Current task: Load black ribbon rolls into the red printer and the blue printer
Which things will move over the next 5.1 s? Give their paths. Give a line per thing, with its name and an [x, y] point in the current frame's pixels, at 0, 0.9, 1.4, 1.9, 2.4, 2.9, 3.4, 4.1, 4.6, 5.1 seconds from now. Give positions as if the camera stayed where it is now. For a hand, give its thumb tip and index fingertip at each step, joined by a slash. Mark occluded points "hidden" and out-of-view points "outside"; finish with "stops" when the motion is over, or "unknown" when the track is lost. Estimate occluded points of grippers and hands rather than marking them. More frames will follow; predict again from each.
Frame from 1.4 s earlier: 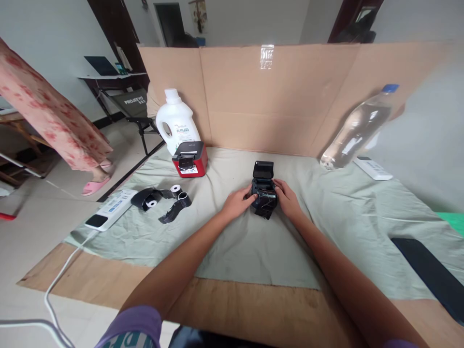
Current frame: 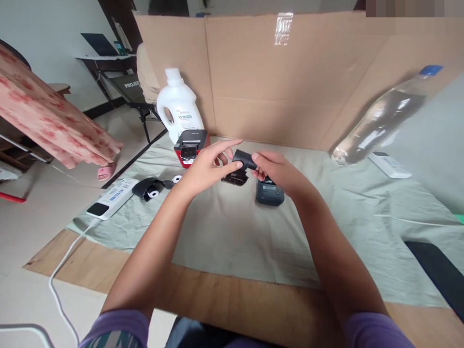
black ribbon roll with long wide tail: [244, 159] [132, 177] [142, 185] [150, 191] stops
black ribbon roll with white core: [177, 180] [177, 180] [177, 180] [177, 177] [253, 179] [269, 214] [271, 215] [269, 172] [269, 174] [268, 177]
left hand: [243, 164]/[244, 145] [233, 207]/[232, 205] [238, 218]/[240, 207] [237, 224]/[242, 221] [236, 216]/[242, 217] [259, 203]/[264, 201] [264, 220]/[269, 210] [267, 197]/[256, 179] [269, 200]/[261, 184] [269, 201]/[263, 185]
right hand: [250, 153]/[255, 171] [118, 174]/[118, 171] [111, 201]/[119, 191] [174, 176]/[180, 176] [253, 177]/[249, 169] [266, 222]/[264, 214] [267, 221]/[263, 212] [274, 174]/[268, 168] stops

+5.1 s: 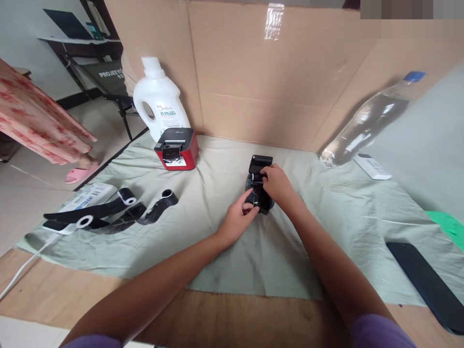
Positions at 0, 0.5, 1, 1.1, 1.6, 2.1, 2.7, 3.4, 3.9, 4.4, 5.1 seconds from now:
left hand: [259, 207]/[253, 189] [258, 208]/[259, 198] [260, 211]/[258, 207] [260, 205]/[253, 204] [262, 208]/[255, 226] [262, 212]/[261, 225] [262, 212]/[261, 225] [256, 181]/[251, 176] [255, 184]/[250, 175] [255, 183]/[250, 176] [252, 215]/[257, 171]
right hand: [266, 177]/[259, 174] [266, 167]/[266, 159] [269, 175]/[269, 172] [269, 174]/[269, 172] [268, 176]/[266, 172] [266, 185]/[261, 183] [264, 185]/[261, 174] [265, 183]/[263, 172] [267, 185]/[266, 167] [267, 182]/[266, 170] [260, 212]/[268, 184]

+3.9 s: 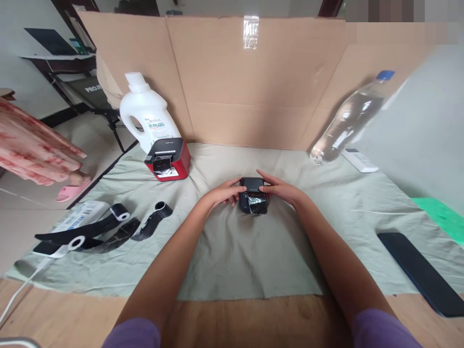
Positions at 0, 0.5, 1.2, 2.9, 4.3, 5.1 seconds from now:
small dark blue printer: [252, 195] [253, 196] [253, 198] [336, 176] [331, 176] [331, 176]
red printer with black lid: [168, 159] [168, 159] [168, 159] [168, 159] [185, 156] [249, 198]
left hand: [247, 187]/[242, 179] [247, 187]/[242, 180] [246, 219]/[248, 175] [331, 192]/[328, 162] [163, 156]/[169, 152] [234, 216]/[227, 190]
right hand: [259, 188]/[257, 170] [258, 185]/[258, 173] [254, 215]/[259, 186] unknown

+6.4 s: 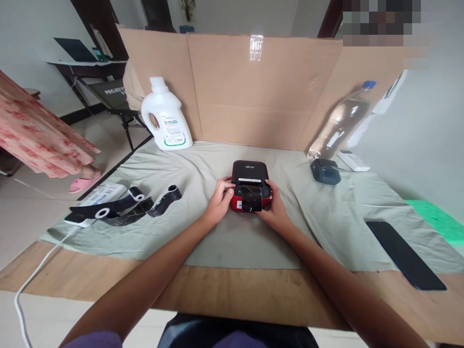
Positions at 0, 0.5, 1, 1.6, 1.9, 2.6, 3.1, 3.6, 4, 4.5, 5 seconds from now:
black ribbon roll with short tail: hidden hidden hidden [248, 188] [248, 181] [239, 162] [191, 167] [177, 171] stops
black ribbon roll with crinkled tail: [102, 214] [102, 214] [102, 214] [102, 214] [102, 214] [102, 214] [102, 214] [102, 214] [102, 214] [109, 207] [186, 168]
left hand: [231, 189]/[235, 188] [232, 191]/[236, 187] [231, 193]/[237, 187] [232, 193]/[237, 186] [231, 193]/[233, 179] [218, 187]/[229, 178] [220, 187]/[229, 180] [227, 190]/[225, 176] [227, 194]/[227, 176] [220, 191]/[219, 175] [222, 187]/[223, 181]
right hand: [253, 208]/[265, 182] [253, 207]/[269, 178] [255, 205]/[270, 177] [258, 173]/[251, 170] [251, 184]/[244, 184] [241, 155]/[242, 161] [190, 154]/[189, 156] [182, 174]/[181, 167] [132, 184]/[133, 181] [109, 215]/[103, 208] [192, 170]/[190, 164]

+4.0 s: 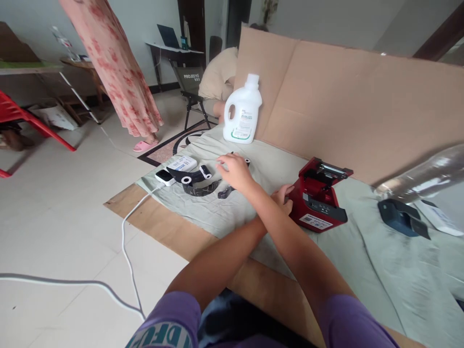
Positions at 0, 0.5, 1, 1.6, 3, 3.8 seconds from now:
black ribbon roll with crinkled tail: [186, 181] [195, 178] [289, 170] [335, 194] [331, 198] hidden
left hand: [289, 202]/[294, 185] [283, 197]/[287, 182] [287, 194]/[289, 189] [309, 215]/[312, 201] [317, 222]/[334, 222] [305, 210]/[308, 184]
right hand: [217, 165]/[215, 162] [193, 185]/[190, 177] [295, 173]/[289, 166] [340, 200]/[326, 190] [353, 177]/[349, 182] [340, 205]/[338, 187]

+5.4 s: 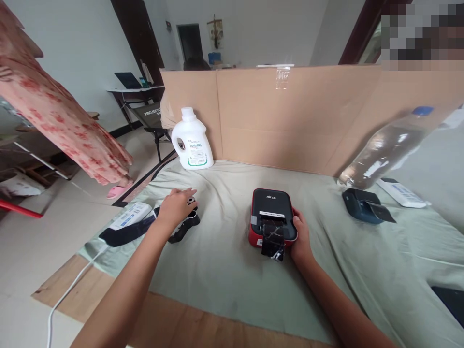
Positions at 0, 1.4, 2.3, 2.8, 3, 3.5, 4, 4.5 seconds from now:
small dark blue printer: [364, 206] [364, 206] [362, 206] [353, 205] [321, 202] [265, 210] [268, 218] [268, 217]
red printer with black lid: [272, 220] [198, 174] stops
left hand: [197, 201]/[198, 192] [186, 171]/[189, 170] [280, 280]/[289, 256] unknown
right hand: [295, 217]/[289, 208] [197, 187]/[210, 166] [370, 204]/[390, 202] [340, 205]/[362, 195] [312, 204]/[331, 190] [252, 219]/[270, 197] [285, 208]/[287, 200] [281, 219]/[279, 208]

